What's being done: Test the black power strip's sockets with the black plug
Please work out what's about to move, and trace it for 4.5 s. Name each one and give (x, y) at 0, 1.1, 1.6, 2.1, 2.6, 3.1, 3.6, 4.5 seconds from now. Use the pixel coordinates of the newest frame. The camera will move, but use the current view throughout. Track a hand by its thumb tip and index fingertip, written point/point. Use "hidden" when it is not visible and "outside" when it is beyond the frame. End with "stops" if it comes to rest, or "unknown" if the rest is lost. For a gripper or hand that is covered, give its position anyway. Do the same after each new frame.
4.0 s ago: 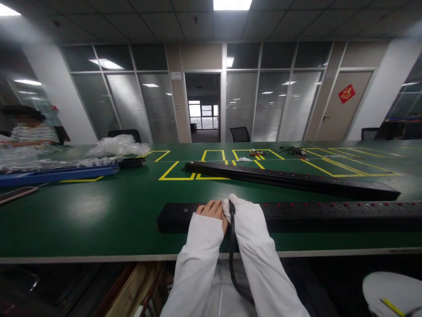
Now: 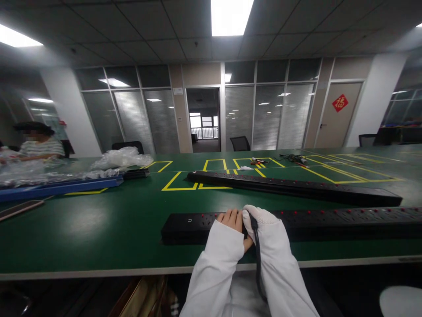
black plug with cord: (254, 223) (239, 219) (230, 224) stops
long black power strip with red lights: (293, 224) (290, 224) (279, 228) (278, 226) (280, 227) (280, 230) (279, 225) (281, 226)
left hand: (247, 230)/(242, 210) (229, 222)/(233, 210) (223, 235)/(224, 215) stops
right hand: (244, 213)/(248, 204) (236, 216)/(241, 208) (225, 220)/(230, 211) (224, 220)/(229, 211) (225, 217)/(225, 212) stops

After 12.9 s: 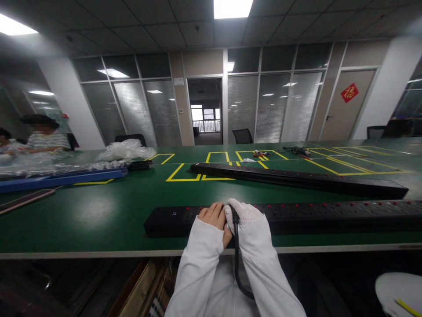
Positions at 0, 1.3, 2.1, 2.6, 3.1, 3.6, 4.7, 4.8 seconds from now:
left hand: (225, 226)/(227, 206) (223, 217)/(227, 206) (226, 223)/(228, 207) (223, 221)/(228, 206) (224, 220)/(227, 206) (226, 225)/(228, 206) (224, 217)/(227, 206) (223, 218)/(227, 206)

